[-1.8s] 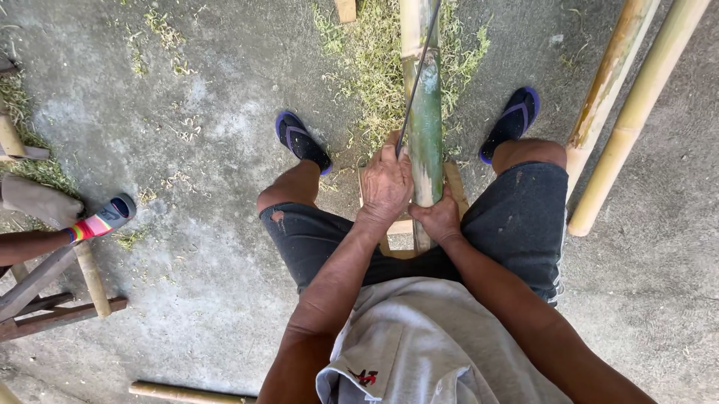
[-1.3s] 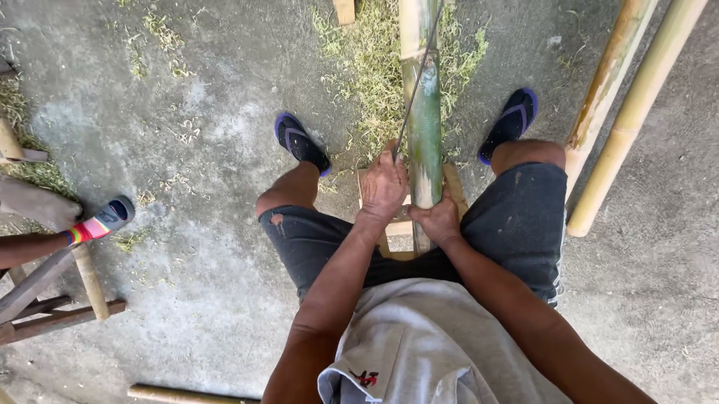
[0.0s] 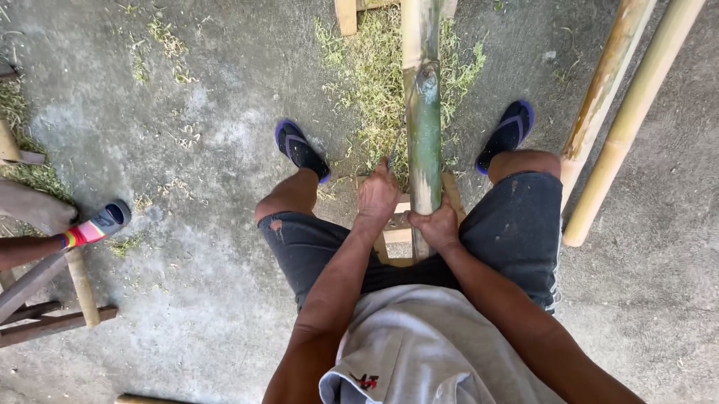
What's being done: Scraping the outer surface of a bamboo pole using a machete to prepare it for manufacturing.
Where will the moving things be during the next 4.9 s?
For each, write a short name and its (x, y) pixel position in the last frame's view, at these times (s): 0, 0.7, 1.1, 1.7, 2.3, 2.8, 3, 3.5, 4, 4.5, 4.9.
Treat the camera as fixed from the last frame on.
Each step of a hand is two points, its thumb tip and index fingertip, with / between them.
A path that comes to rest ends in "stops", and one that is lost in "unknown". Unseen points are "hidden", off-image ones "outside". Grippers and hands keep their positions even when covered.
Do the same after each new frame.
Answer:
long machete with wooden handle: (409, 108) (404, 103) (408, 107) (400, 95) (411, 106) (409, 106) (412, 105) (398, 97) (394, 79) (405, 82) (367, 64)
left hand: (391, 173)/(384, 155) (395, 170)/(383, 151) (393, 172)/(385, 153) (388, 171)/(380, 156) (397, 171)/(390, 153) (397, 169)/(388, 154) (403, 171)/(392, 155) (378, 153)/(383, 160) (383, 118)/(384, 122) (395, 118)/(397, 127) (369, 102)/(371, 106)

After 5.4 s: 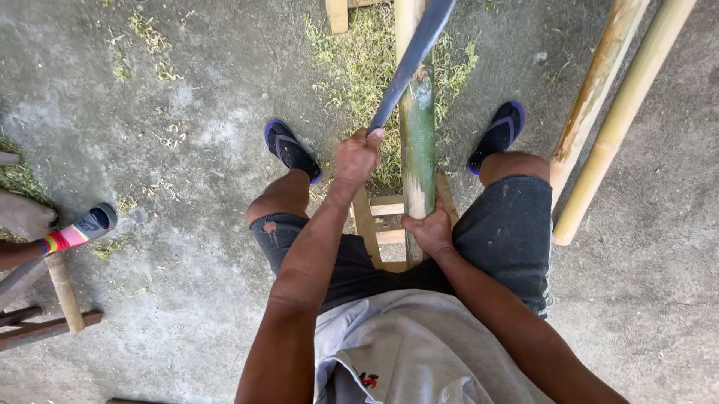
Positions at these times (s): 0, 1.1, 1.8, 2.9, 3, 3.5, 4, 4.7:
long machete with wooden handle: (395, 90) (379, 75) (358, 65) (362, 41) (376, 77) (380, 79) (380, 86) (389, 80)
left hand: (376, 128)/(372, 130) (373, 128)/(373, 135) (351, 110)/(344, 120) (351, 69)/(340, 81) (353, 86)/(340, 95) (351, 105)/(337, 106) (352, 112)/(336, 113) (365, 106)/(351, 101)

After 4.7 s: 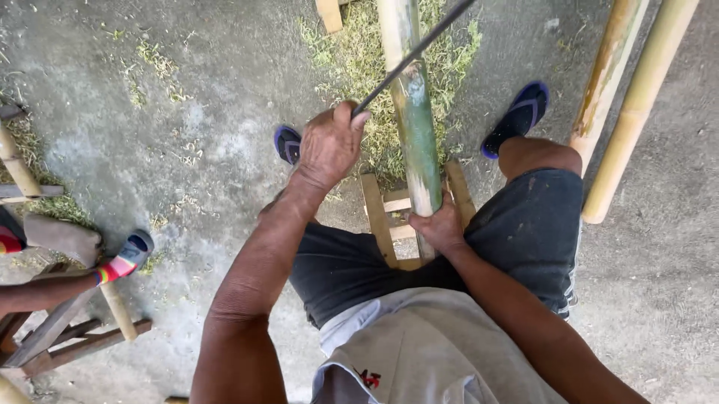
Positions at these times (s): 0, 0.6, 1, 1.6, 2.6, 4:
long machete with wooden handle: (384, 83) (375, 92) (376, 84) (407, 84) (391, 83) (377, 67)
left hand: (362, 113)/(349, 108) (344, 126)/(334, 127) (349, 120)/(340, 127) (381, 117)/(367, 116) (361, 116)/(351, 118) (351, 80)/(342, 102)

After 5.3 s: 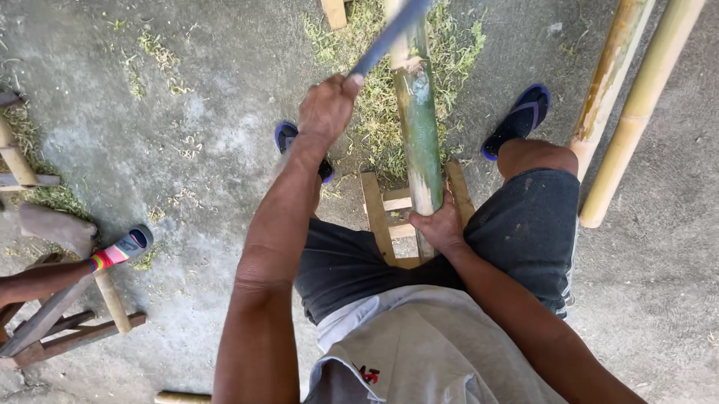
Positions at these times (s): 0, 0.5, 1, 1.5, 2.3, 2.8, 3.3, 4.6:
long machete with wooden handle: (373, 54) (366, 49) (372, 61) (368, 81) (387, 72) (392, 70) (404, 83) (406, 75)
partly scraped green bamboo pole: (413, 89) (412, 91) (412, 88) (410, 94) (423, 86) (429, 83) (427, 89) (421, 72)
left hand: (359, 82)/(351, 97) (350, 72)/(343, 93) (353, 84)/(340, 101) (345, 86)/(333, 102) (373, 106)/(376, 118) (387, 107)/(389, 121) (384, 123)/(386, 131) (406, 149)/(400, 143)

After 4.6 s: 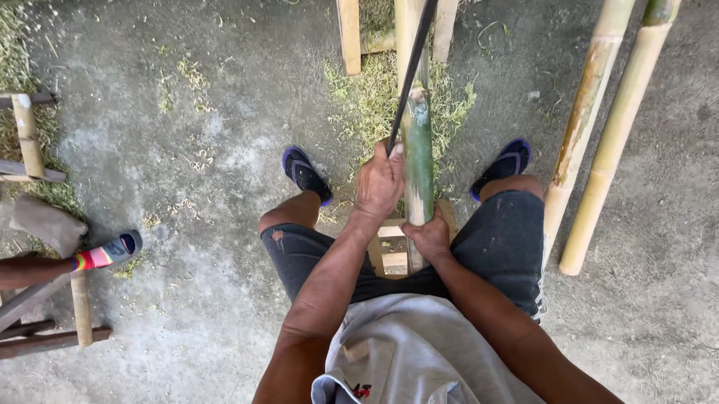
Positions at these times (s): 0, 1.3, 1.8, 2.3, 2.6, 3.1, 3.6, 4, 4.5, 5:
long machete with wooden handle: (404, 97) (408, 117) (408, 128) (409, 130) (416, 117) (411, 118) (403, 125) (392, 116) (408, 133) (369, 93)
left hand: (397, 153)/(392, 152) (398, 166)/(394, 174) (396, 171)/(392, 175) (397, 175)/(394, 178) (408, 163)/(402, 161) (405, 166)/(398, 163) (399, 171)/(394, 170) (391, 175)/(385, 174) (396, 184)/(389, 183) (376, 128)/(381, 131)

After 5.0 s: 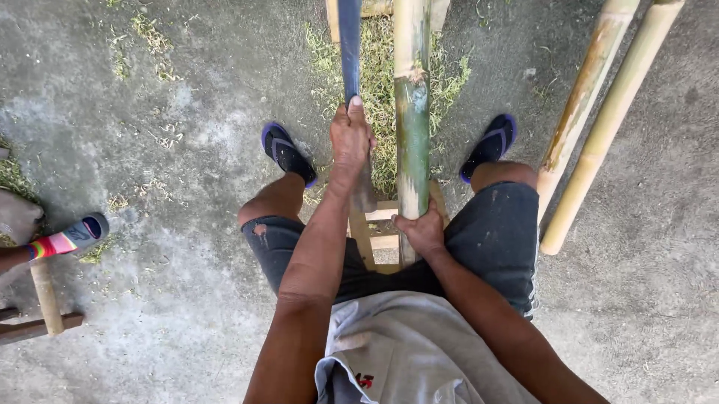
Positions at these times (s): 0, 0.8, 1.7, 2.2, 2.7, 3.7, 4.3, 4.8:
long machete with wooden handle: (352, 67) (397, 98) (381, 94) (374, 65) (357, 48) (393, 86) (387, 59) (409, 63)
left hand: (361, 108)/(366, 111) (374, 136)/(377, 146) (377, 144)/(377, 154) (360, 94)/(352, 112) (357, 81)/(353, 100) (369, 109)/(358, 114) (375, 92)/(364, 98) (392, 93)/(381, 95)

